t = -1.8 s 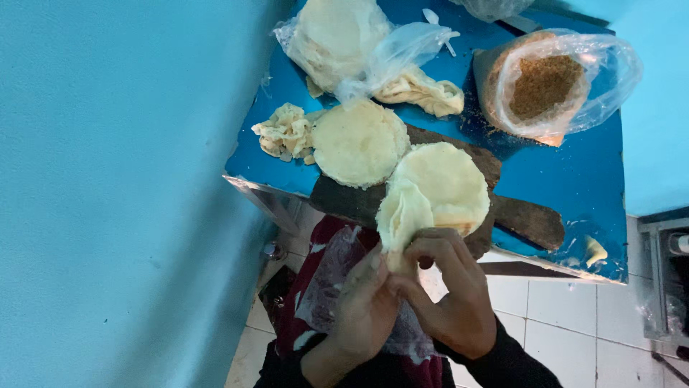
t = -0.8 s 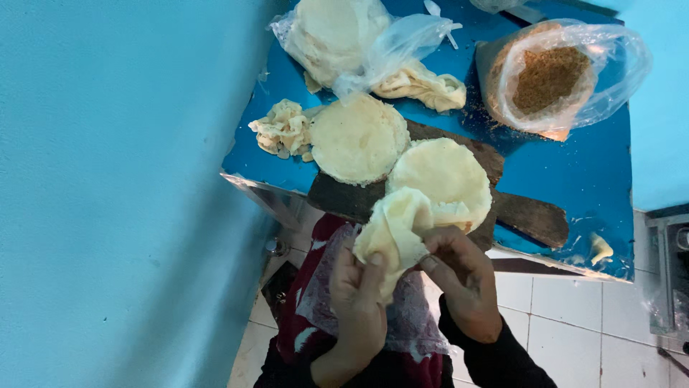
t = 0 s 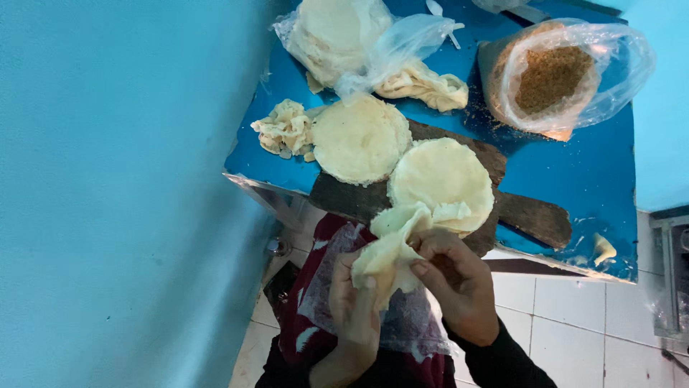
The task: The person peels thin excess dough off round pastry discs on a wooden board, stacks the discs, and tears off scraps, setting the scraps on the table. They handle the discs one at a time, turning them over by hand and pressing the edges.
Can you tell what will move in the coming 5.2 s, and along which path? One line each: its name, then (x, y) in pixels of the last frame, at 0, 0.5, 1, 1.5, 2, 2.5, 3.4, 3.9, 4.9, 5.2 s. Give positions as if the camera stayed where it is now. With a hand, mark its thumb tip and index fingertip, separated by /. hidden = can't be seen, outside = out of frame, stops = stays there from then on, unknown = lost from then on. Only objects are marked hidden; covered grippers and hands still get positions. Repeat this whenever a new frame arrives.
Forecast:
bunch of thin pastry wrappers: (390, 253) (377, 271) (378, 288) (377, 277) (381, 284) (385, 281) (333, 270) (343, 274) (333, 271) (333, 271)
thin round pastry wrapper: hidden hidden hidden hidden hidden (428, 276) (491, 131) (442, 182) (441, 188) (441, 189)
torn dough scrap: (452, 213) (452, 213) (452, 213) (469, 223) hidden hidden hidden hidden hidden hidden
left hand: (378, 277)/(369, 252) (367, 285)/(351, 262) (349, 284)/(354, 269) (350, 270)/(357, 255) (365, 288)/(365, 274) (361, 277)/(364, 269) (297, 264)/(307, 245) (315, 263)/(323, 247) (410, 256)/(418, 211) (404, 250)/(411, 211)
right hand: (412, 268)/(416, 258) (404, 290)/(406, 258) (418, 287)/(422, 267) (467, 255)/(473, 231) (400, 300)/(411, 271) (413, 298)/(417, 270) (485, 178)/(481, 165) (442, 225)/(432, 208) (488, 224)/(481, 213) (502, 234)/(486, 219)

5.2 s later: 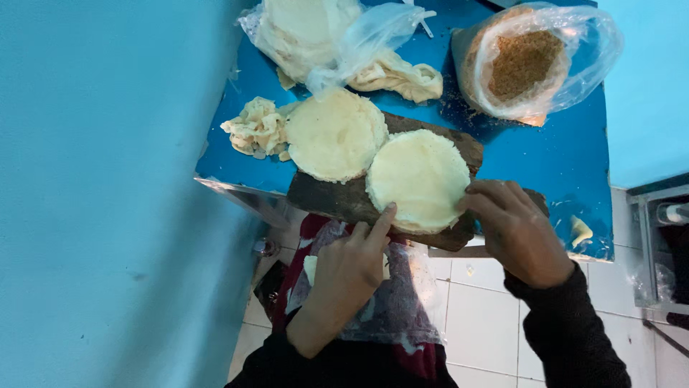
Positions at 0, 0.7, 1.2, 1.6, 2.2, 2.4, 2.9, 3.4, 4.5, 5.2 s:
bunch of thin pastry wrappers: (315, 268) (357, 247) (361, 256) (350, 263) (368, 275) (358, 269) (360, 302) (350, 237) (359, 249) (366, 267)
thin round pastry wrapper: hidden hidden hidden hidden hidden (405, 261) (439, 295) (454, 154) (419, 177) (420, 175)
left hand: (386, 243)/(390, 203) (328, 258)/(352, 243) (350, 269)/(352, 254) (344, 272)/(344, 261) (348, 288)/(340, 265) (319, 289)/(309, 262) (382, 303)/(382, 244) (410, 173)/(396, 172) (379, 214)/(385, 197) (342, 257)/(357, 249)
right hand: (480, 220)/(464, 207) (362, 288)/(382, 245) (386, 275)/(383, 264) (383, 304)/(377, 286) (404, 271)/(389, 247) (426, 265)/(405, 254) (449, 294)/(441, 273) (482, 157)/(480, 154) (457, 227)/(461, 202) (408, 242)/(417, 226)

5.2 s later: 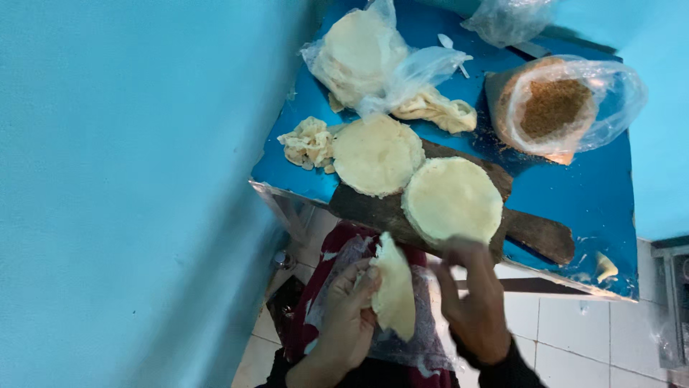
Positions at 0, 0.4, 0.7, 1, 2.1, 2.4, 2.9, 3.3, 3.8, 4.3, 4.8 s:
bunch of thin pastry wrappers: (393, 287) (392, 278) (398, 293) (371, 294) hidden hidden (352, 199) (361, 205) (360, 204) (409, 246) (444, 246)
thin round pastry wrapper: hidden hidden (417, 300) (426, 307) (447, 322) (456, 284) (470, 191) (472, 206) (471, 208) (474, 195) (474, 195)
left hand: (371, 274)/(385, 268) (378, 280)/(387, 263) (363, 274)/(371, 264) (339, 276)/(348, 268) (441, 354)/(432, 334) (423, 284)/(413, 282) (415, 215)/(418, 211) (405, 237)/(418, 225) (408, 233)/(416, 219) (421, 229)/(424, 210) (415, 240)/(421, 219)
right hand: (436, 266)/(447, 251) (414, 288)/(412, 280) (444, 277)/(433, 271) (444, 303)/(449, 303) (437, 345)/(432, 320) (469, 295)/(459, 281) (484, 222)/(483, 211) (488, 245)/(482, 236) (488, 205)/(494, 186) (484, 207)/(495, 180) (474, 237)/(472, 233)

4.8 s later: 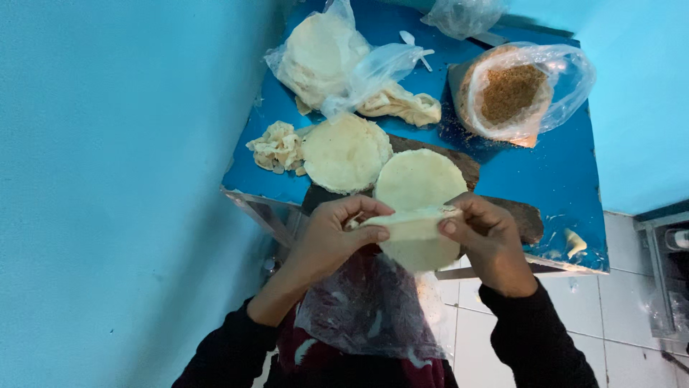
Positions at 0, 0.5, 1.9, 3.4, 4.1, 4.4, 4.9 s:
bunch of thin pastry wrappers: (417, 235) (432, 220) (426, 199) (394, 194) (418, 186) stops
stack of round pastry wrappers: (347, 153) (347, 153) (347, 153) (347, 153) (358, 109) (325, 153) (367, 219)
left hand: (387, 232)/(392, 211) (392, 207)/(397, 211) (414, 163)/(410, 155) (289, 108)/(289, 110) (304, 131)/(299, 109) (303, 185)/(335, 153) (345, 238)/(361, 218)
right hand: (446, 224)/(444, 221) (471, 199)/(468, 193) (450, 175)/(453, 172) (402, 187)/(402, 155) (391, 105)/(394, 102) (369, 189)/(359, 172) (388, 243)/(379, 237)

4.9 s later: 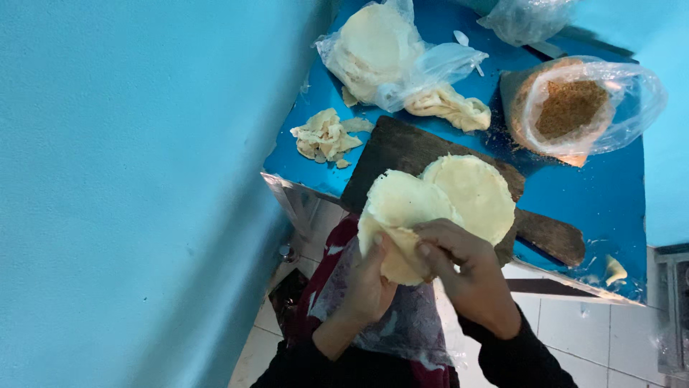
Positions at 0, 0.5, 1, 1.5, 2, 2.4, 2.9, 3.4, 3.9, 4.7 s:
stack of round pastry wrappers: (406, 223) (412, 231) (419, 244) (413, 249) (413, 249) (426, 252) (418, 260) (414, 262) (334, 260) (341, 252)
thin round pastry wrapper: hidden hidden hidden hidden hidden hidden (438, 254) (436, 263) (537, 277) (464, 201)
left hand: (377, 238)/(392, 220) (409, 247)/(415, 247) (410, 264)/(424, 261) (393, 261)/(408, 247) (393, 254)/(410, 249) (433, 286)/(431, 266) (393, 259)/(409, 245) (406, 271)/(417, 263) (295, 264)/(309, 239) (307, 252)/(312, 234)
right hand: (424, 250)/(415, 242) (432, 260)/(427, 233) (435, 256)/(431, 247) (425, 271)/(429, 267) (434, 273)/(427, 258) (427, 267)/(426, 250) (451, 257)/(439, 254) (447, 259)/(440, 236) (577, 255)/(564, 241) (474, 209)/(475, 204)

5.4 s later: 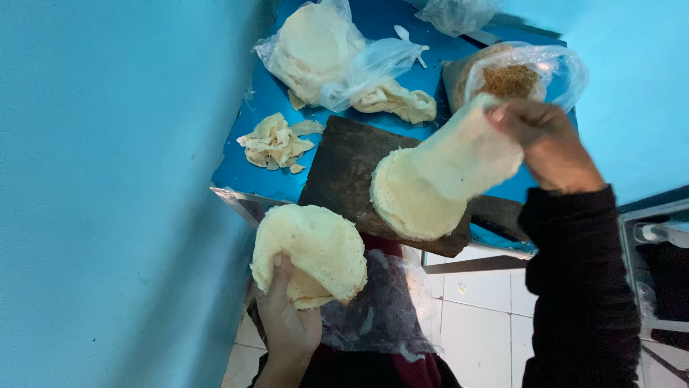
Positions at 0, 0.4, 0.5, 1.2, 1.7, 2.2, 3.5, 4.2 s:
stack of round pastry wrappers: (309, 255) (309, 257) (313, 253) (320, 255) (357, 247) (369, 269) (318, 290) (326, 292)
thin round pastry wrapper: (469, 151) (421, 184) (421, 185) (419, 190) (417, 189) (417, 189) hidden hidden
thin round pastry wrapper: hidden hidden hidden hidden hidden (391, 254) (422, 185) (422, 190)
left hand: (276, 259)/(284, 239) (279, 259)/(285, 239) (283, 258)/(287, 237) (287, 257)/(294, 236) (313, 268)/(352, 247) (356, 271)/(367, 264) (300, 272)/(310, 261) (310, 272)/(321, 263)
right hand: (498, 113)/(484, 115) (420, 209)/(410, 192) (417, 222)/(406, 200) (389, 241)/(398, 203) (363, 302)/(369, 272) (409, 251)/(405, 233) (411, 221)/(409, 211) (430, 238)/(422, 222)

